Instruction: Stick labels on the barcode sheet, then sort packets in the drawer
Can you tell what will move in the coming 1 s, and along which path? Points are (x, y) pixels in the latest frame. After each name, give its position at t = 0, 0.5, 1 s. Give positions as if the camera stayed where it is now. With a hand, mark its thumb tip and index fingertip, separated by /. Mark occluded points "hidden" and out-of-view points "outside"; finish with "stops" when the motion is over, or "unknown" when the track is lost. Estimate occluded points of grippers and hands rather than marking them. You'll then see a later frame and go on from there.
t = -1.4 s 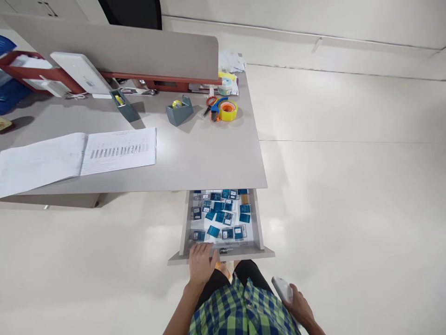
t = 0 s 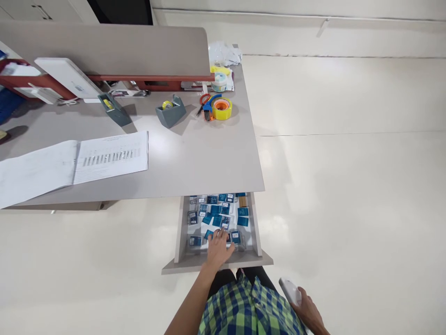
white handheld device: (291, 291) (295, 290) (297, 280)
left hand: (230, 243)/(228, 242) (234, 228)/(230, 227) (237, 219)/(232, 214)
right hand: (293, 302)/(298, 290) (297, 299)/(302, 287) (301, 291)/(304, 278)

